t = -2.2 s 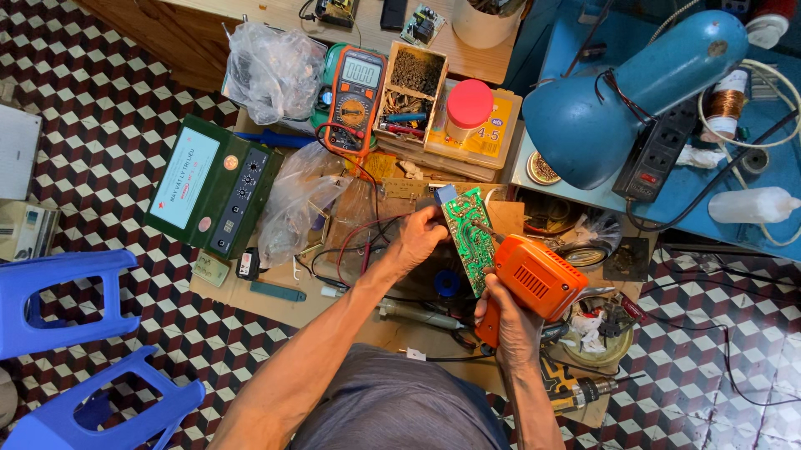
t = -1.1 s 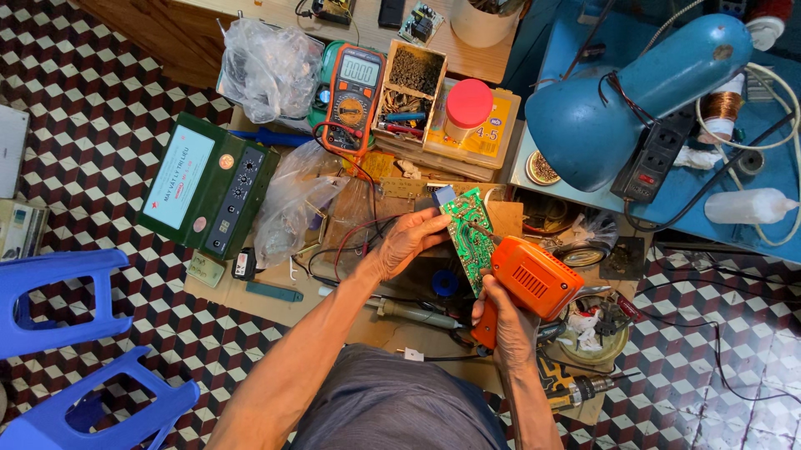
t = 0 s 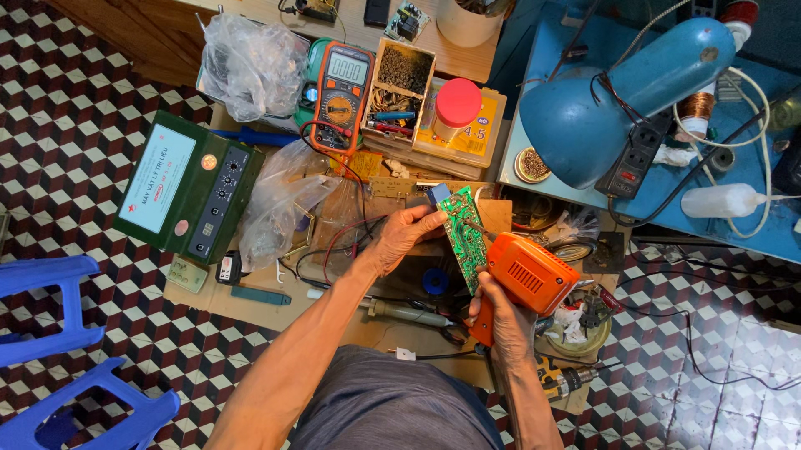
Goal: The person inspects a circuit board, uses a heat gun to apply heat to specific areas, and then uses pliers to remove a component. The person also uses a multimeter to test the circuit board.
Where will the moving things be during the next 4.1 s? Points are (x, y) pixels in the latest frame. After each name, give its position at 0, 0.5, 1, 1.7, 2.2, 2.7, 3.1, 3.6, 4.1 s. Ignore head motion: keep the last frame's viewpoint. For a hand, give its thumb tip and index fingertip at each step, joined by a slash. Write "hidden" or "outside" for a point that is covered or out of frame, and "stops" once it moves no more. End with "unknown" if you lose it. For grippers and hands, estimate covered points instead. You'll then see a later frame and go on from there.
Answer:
orange soldering gun: (523, 278) (524, 278) (523, 278) (547, 284) (578, 235) (584, 233) (565, 266) (520, 284) (519, 281)
right hand: (482, 276)/(482, 271) (482, 277)/(483, 272) (481, 277)/(484, 273) (503, 272)/(505, 267) (537, 214)/(530, 225) (543, 212)/(538, 218) (518, 255)/(517, 256) (477, 279)/(479, 275) (478, 277)/(481, 273)

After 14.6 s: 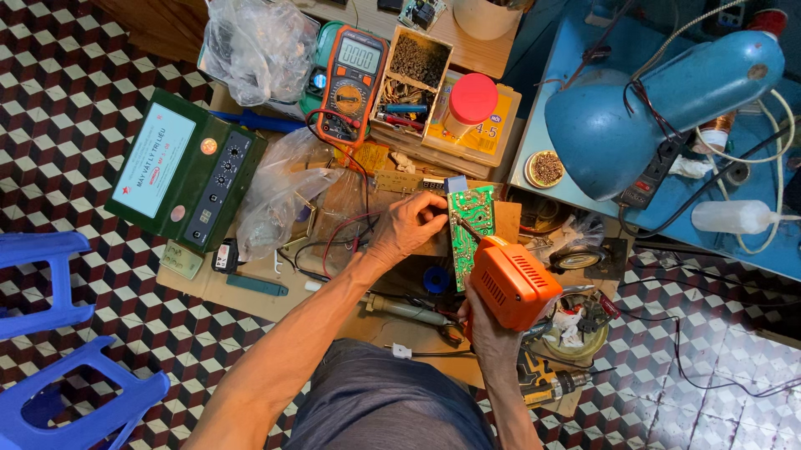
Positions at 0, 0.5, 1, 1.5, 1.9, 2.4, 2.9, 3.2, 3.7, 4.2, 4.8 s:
orange soldering gun: (513, 285) (513, 286) (507, 286) (514, 285) (519, 283) (524, 283) (527, 284) (532, 287) (534, 286) (529, 284) (526, 281)
right hand: (467, 287)/(474, 277) (467, 284)/(472, 278) (464, 294)/(467, 280) (471, 288)/(474, 281) (472, 281)/(475, 276) (483, 279)/(480, 271) (485, 280)/(481, 272) (489, 285)/(485, 276) stops

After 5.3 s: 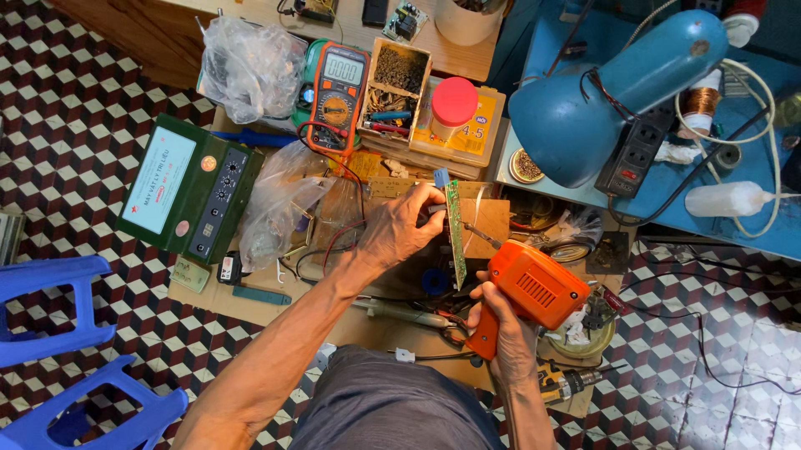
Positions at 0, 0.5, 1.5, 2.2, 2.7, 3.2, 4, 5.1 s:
green circuit board: (454, 233) (462, 230) (464, 229) stops
orange soldering gun: (528, 290) (544, 285) (538, 283) stops
left hand: (442, 214)/(437, 201) (449, 209)/(450, 199) (448, 206)/(449, 197) (449, 205)/(450, 199) (449, 206)/(458, 200) (447, 204)/(458, 197) (461, 212)/(464, 198) (459, 210)/(460, 193)
right hand: (487, 287)/(484, 273) (501, 278)/(500, 265) (496, 277)/(494, 265) stops

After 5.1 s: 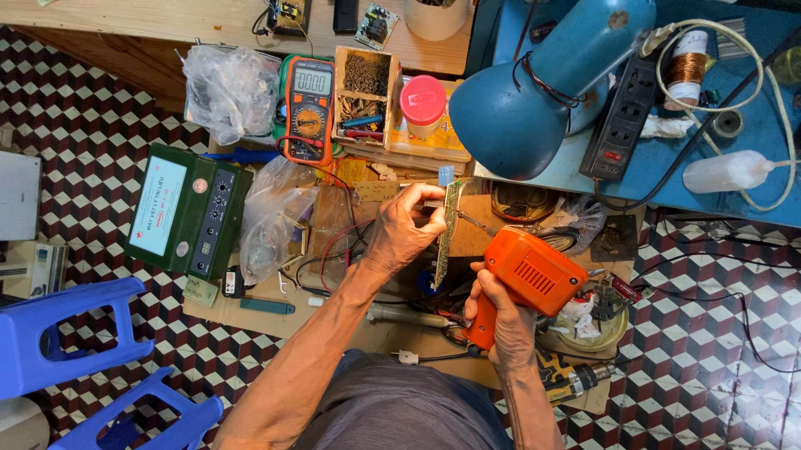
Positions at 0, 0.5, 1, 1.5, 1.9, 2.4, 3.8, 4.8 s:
orange soldering gun: (526, 276) (525, 278) (527, 278) (557, 327) (573, 371) (590, 368) (576, 228) (576, 313)
small black electronic component: hidden hidden (401, 205) (395, 209) (401, 216) (407, 243) (440, 216) (470, 213)
left hand: (441, 211)/(440, 194) (440, 211)/(444, 195) (414, 204)/(408, 174) (399, 213)/(386, 178) (397, 218)/(386, 183) (401, 238)/(405, 220) (421, 212)/(442, 217) (466, 227)/(464, 213)
right hand: (483, 275)/(478, 265) (483, 277)/(477, 267) (485, 278)/(480, 265) (512, 325)/(513, 307) (545, 364)/(576, 344) (577, 383)/(617, 386) (530, 217)/(529, 220) (519, 310)/(525, 295)

